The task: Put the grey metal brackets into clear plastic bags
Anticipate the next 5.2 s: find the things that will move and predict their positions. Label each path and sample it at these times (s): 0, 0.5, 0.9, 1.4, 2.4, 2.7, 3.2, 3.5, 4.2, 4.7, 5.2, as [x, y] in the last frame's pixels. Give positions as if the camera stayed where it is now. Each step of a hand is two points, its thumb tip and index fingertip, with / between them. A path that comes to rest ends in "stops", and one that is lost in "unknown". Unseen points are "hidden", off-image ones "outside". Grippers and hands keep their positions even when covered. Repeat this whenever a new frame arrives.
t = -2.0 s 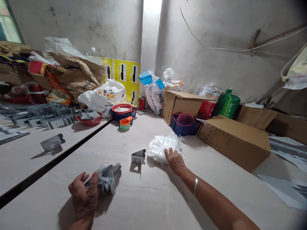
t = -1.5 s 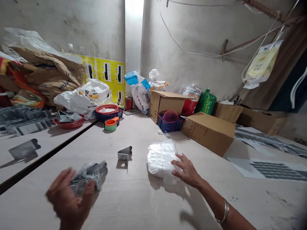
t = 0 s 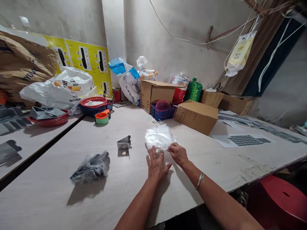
stack of clear plastic bags: [159, 139] [164, 140] [166, 143] [164, 140] [166, 139] [167, 138] [163, 139] [162, 131] stops
clear plastic bag: hidden [167, 151] [168, 160] [168, 158] [171, 155] [168, 165] [147, 183] [148, 178] [153, 174] [157, 170] [155, 173]
thin white plastic tie: hidden [155, 153] [157, 181] [152, 174] [164, 133] [166, 124] [166, 124] hidden hidden hidden hidden
left hand: [169, 164]/[163, 153] [157, 153]/[156, 155] [151, 164]/[147, 160] [138, 174]/[135, 166] unknown
right hand: [169, 149]/[168, 150] [173, 165]/[169, 163] [171, 180]/[168, 172] [169, 171]/[169, 167] [179, 166]/[175, 164] [172, 176]/[167, 173] [158, 158]/[157, 148] [156, 148]/[156, 140] [163, 161]/[160, 159] [170, 153]/[169, 155] [176, 150]/[175, 153]

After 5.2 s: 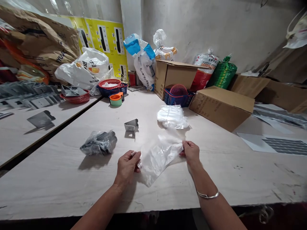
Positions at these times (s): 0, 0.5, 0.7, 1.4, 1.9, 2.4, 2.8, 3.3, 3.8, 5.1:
grey metal bracket: [131, 125] [131, 125] [131, 125] [131, 125] [131, 125] [131, 125] [131, 125] [131, 125] [138, 126] [162, 163]
clear plastic bag: [156, 160] [150, 163] [154, 164] [154, 150] [154, 152] [150, 152] [147, 146] [141, 148] [144, 145] [147, 156]
clear plastic bag: [173, 146] [188, 142] stops
left hand: [142, 152]/[138, 158] [137, 154]/[137, 157] [142, 153]/[142, 156] [145, 146]/[147, 152] [150, 158]/[143, 157] [145, 151]/[141, 154] [144, 150]/[140, 152] [147, 150]/[141, 154] [146, 150]/[142, 154] [159, 164]/[156, 168]
right hand: [183, 140]/[182, 143] [192, 139]/[202, 135] [173, 146]/[177, 131] [161, 142]/[163, 144] [159, 149]/[166, 138] [157, 143]/[164, 136] [151, 150]/[162, 132] [136, 134]/[140, 131] [141, 121]/[140, 124] [160, 154]/[162, 158]

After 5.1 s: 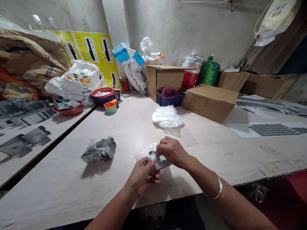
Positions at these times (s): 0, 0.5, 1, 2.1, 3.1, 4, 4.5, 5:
grey metal bracket: [160, 160] [155, 159] [157, 163] [157, 160] [162, 159] [162, 163] [162, 175] [162, 173]
clear plastic bag: [146, 155] [147, 152] [150, 152] [155, 163] [160, 162] [162, 166] stops
left hand: [158, 160]/[156, 164] [155, 161]/[154, 163] [158, 165]/[158, 165] [158, 158]/[152, 160] [154, 159]/[154, 151] [149, 164]/[151, 165] [148, 176]/[149, 175] [150, 179]/[152, 173]
right hand: [157, 151]/[159, 155] [167, 158]/[167, 154] [166, 159]/[166, 160] [168, 167]/[162, 148] [167, 165]/[167, 168] [166, 169]/[167, 173] [164, 174]/[170, 182] [169, 169]/[166, 170]

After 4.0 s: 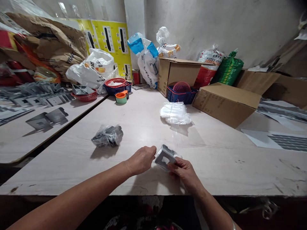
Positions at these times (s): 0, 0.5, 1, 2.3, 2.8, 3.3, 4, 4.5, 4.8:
grey metal bracket: [166, 158] [164, 169] [164, 167] [166, 165] [164, 165] [162, 156] [162, 153] [157, 150] [158, 153]
clear plastic bag: [165, 160] [167, 162] [165, 160] [165, 159] [166, 160] [163, 154] [162, 153] [161, 151] [164, 154]
left hand: [153, 156]/[154, 157] [150, 167]/[151, 166] [152, 170]/[154, 166] [162, 161]/[162, 159] [160, 159]/[163, 160] [154, 157]/[158, 159] [156, 163]/[156, 164] [151, 159]/[155, 159] [156, 160]/[158, 161]
right hand: [169, 164]/[170, 168] [166, 168]/[171, 177] [171, 165]/[168, 165] [170, 170]/[171, 159] [173, 172]/[175, 173] [172, 160]/[175, 163] [168, 167]/[172, 168] [173, 157]/[174, 161] [171, 160]/[173, 165]

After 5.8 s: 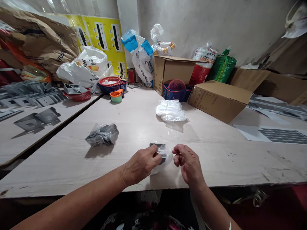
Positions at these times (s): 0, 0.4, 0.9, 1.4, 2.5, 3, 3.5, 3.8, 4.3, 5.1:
grey metal bracket: [158, 154] [161, 158] [162, 159] [162, 161] [161, 159] [156, 161] [158, 153] [155, 154] [151, 154] hidden
clear plastic bag: [161, 157] [162, 159] [164, 159] [163, 159] [161, 159] [156, 160] [158, 153] [155, 153] [151, 155] hidden
left hand: [153, 158]/[156, 163] [155, 156]/[157, 161] [155, 158]/[159, 163] [154, 157]/[158, 162] [153, 149]/[153, 153] [155, 155]/[152, 156] [155, 164]/[157, 167] [159, 168]/[160, 167] [138, 164]/[140, 154] [97, 130]/[104, 129]
right hand: [177, 148]/[176, 153] [165, 162]/[170, 167] [180, 154]/[177, 160] [174, 157]/[173, 156] [171, 152]/[167, 153] [164, 152]/[164, 155] [163, 164]/[158, 161] [162, 156]/[156, 152] [156, 150]/[155, 153] [114, 146]/[111, 134]

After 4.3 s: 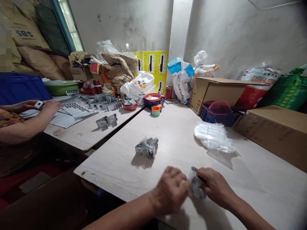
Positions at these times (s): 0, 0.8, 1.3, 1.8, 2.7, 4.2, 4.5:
pile of bagged grey brackets: [147, 148] [152, 147] [153, 145] stops
clear plastic bag: [237, 176] [237, 176] [237, 176] [226, 156] hidden hidden hidden
pair of grey metal brackets: [107, 122] [107, 122] [107, 122] [107, 122] [107, 122] [113, 116] [149, 123]
left hand: [187, 192]/[190, 180] [148, 140]/[150, 139] [147, 139]/[148, 137] [171, 159]/[171, 149] [206, 190]/[204, 174] [112, 118]/[112, 118] [143, 124]/[146, 126]
right hand: [203, 180]/[202, 183] [156, 158]/[154, 145] [157, 159]/[158, 144] [217, 154]/[216, 150] unknown

